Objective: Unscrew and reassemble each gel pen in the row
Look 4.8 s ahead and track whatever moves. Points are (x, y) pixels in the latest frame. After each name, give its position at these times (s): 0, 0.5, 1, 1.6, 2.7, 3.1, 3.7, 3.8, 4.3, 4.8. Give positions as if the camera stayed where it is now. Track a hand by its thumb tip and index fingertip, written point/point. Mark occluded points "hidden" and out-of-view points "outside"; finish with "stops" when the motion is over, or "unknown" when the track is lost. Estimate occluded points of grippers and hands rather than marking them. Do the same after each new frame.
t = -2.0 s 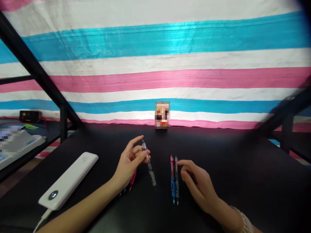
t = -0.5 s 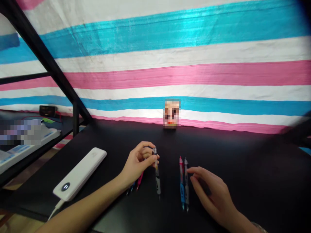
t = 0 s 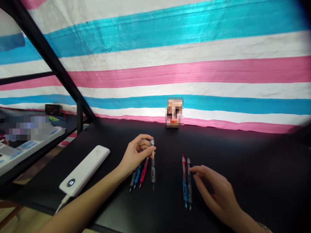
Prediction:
clear gel pen with grey grip: (153, 164) (146, 175) (158, 151) stops
red gel pen with blue grip: (185, 181) (185, 181) (185, 181) (174, 179) (167, 183) (167, 180) (176, 166) stops
left hand: (156, 147)/(153, 139) (155, 156)/(158, 149) (175, 185)/(189, 180) (174, 179)/(181, 185) (170, 182)/(166, 196) (174, 184)/(168, 184) (161, 167)/(169, 160) (160, 166)/(167, 162) (163, 165)/(168, 167) (162, 166)/(167, 165)
right hand: (196, 176)/(190, 172) (199, 173)/(193, 170) (208, 168)/(201, 165) (192, 179)/(188, 178) (188, 183)/(185, 188) (185, 178)/(185, 183) (193, 168)/(192, 176) (195, 169)/(192, 176) (195, 172)/(193, 169) (194, 165)/(199, 181)

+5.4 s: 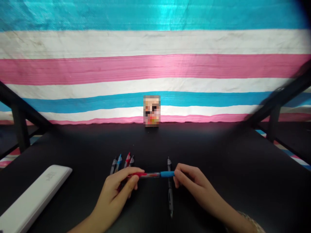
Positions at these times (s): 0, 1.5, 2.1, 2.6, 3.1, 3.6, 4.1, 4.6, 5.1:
red gel pen with blue grip: (154, 175) (152, 170) (155, 163) (153, 171) (151, 176) (151, 174) (150, 175) (151, 176) (152, 178)
left hand: (137, 175)/(143, 173) (132, 167)/(135, 169) (126, 163)/(129, 164) (130, 167)/(133, 168) (133, 171)/(135, 171) (133, 170)/(135, 171) (133, 169)/(135, 170) (133, 169)/(135, 171) (133, 176)/(137, 174)
right hand: (173, 170)/(179, 187) (174, 169)/(173, 168) (189, 158)/(189, 162) (181, 168)/(181, 169) (174, 178)/(174, 181) (174, 179)/(173, 182) (172, 180)/(170, 177) (173, 180)/(171, 184) (176, 178)/(184, 194)

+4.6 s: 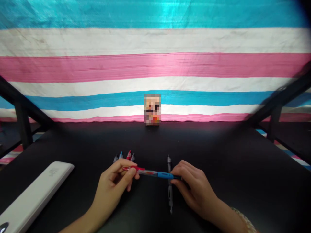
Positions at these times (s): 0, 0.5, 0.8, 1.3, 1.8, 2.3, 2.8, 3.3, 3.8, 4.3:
red gel pen with blue grip: (151, 173) (153, 175) (153, 178) (145, 170) (136, 177) (134, 175) (133, 173) (132, 176) stops
left hand: (134, 166)/(136, 168) (134, 173)/(138, 171) (133, 177)/(139, 176) (137, 159)/(136, 158) (140, 158)/(137, 147) (137, 154)/(134, 146) (137, 152)/(134, 143) (141, 154)/(138, 147) (139, 158)/(142, 150) (163, 198)/(181, 197)
right hand: (173, 177)/(171, 181) (176, 175)/(183, 190) (173, 174)/(183, 192) (173, 174)/(166, 180) (177, 171)/(170, 167) (177, 170)/(171, 168) (177, 170)/(171, 167) (177, 170)/(172, 167) (177, 169)/(172, 166) (181, 166)/(174, 164)

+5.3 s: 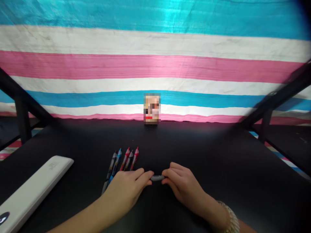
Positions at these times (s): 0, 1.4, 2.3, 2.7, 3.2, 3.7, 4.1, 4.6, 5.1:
clear gel pen with grey grip: (147, 179) (151, 161) (151, 160) (152, 160) (154, 159) (157, 155) (156, 157) (155, 161) (152, 162)
left hand: (150, 180)/(155, 174) (137, 159)/(137, 156) (137, 160)/(137, 157) (137, 159)/(136, 156) (137, 157)/(136, 156) (135, 156)/(133, 155) (135, 156)/(133, 156) (139, 161)/(138, 160) (139, 160)/(137, 159)
right hand: (163, 176)/(163, 183) (170, 161)/(175, 171) (170, 162)/(174, 170) (171, 158)/(171, 168) (179, 161)/(182, 160) (188, 159)/(191, 159) (188, 160)/(191, 159) (173, 165)/(176, 163) (170, 167)/(168, 160)

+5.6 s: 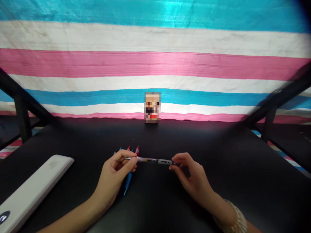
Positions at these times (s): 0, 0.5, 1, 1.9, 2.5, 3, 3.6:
clear gel pen with grey grip: (151, 161) (151, 163) (151, 164) (137, 171) (139, 181) (139, 180) (136, 172)
left hand: (137, 158)/(135, 157) (137, 158)/(135, 158) (138, 159)/(138, 156) (136, 154)/(132, 142) (142, 161)/(138, 152) (141, 162)/(138, 153) (141, 152)/(138, 144)
right hand: (173, 165)/(172, 160) (173, 165)/(172, 171) (172, 170)/(182, 184) (170, 169)/(167, 173) stops

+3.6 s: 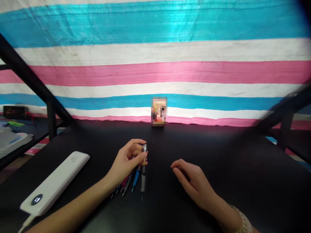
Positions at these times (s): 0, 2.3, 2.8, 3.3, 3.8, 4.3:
red gel pen with blue grip: (138, 173) (167, 178) stops
clear gel pen with grey grip: (144, 170) (171, 177) stops
clear gel pen with grey grip: hidden (149, 172) (148, 170) (141, 186) (151, 179) (157, 169)
left hand: (148, 152)/(146, 144) (170, 207)/(176, 172) (170, 209)/(180, 179) (133, 173)/(144, 179) (149, 165)/(154, 168) (155, 169)/(155, 168)

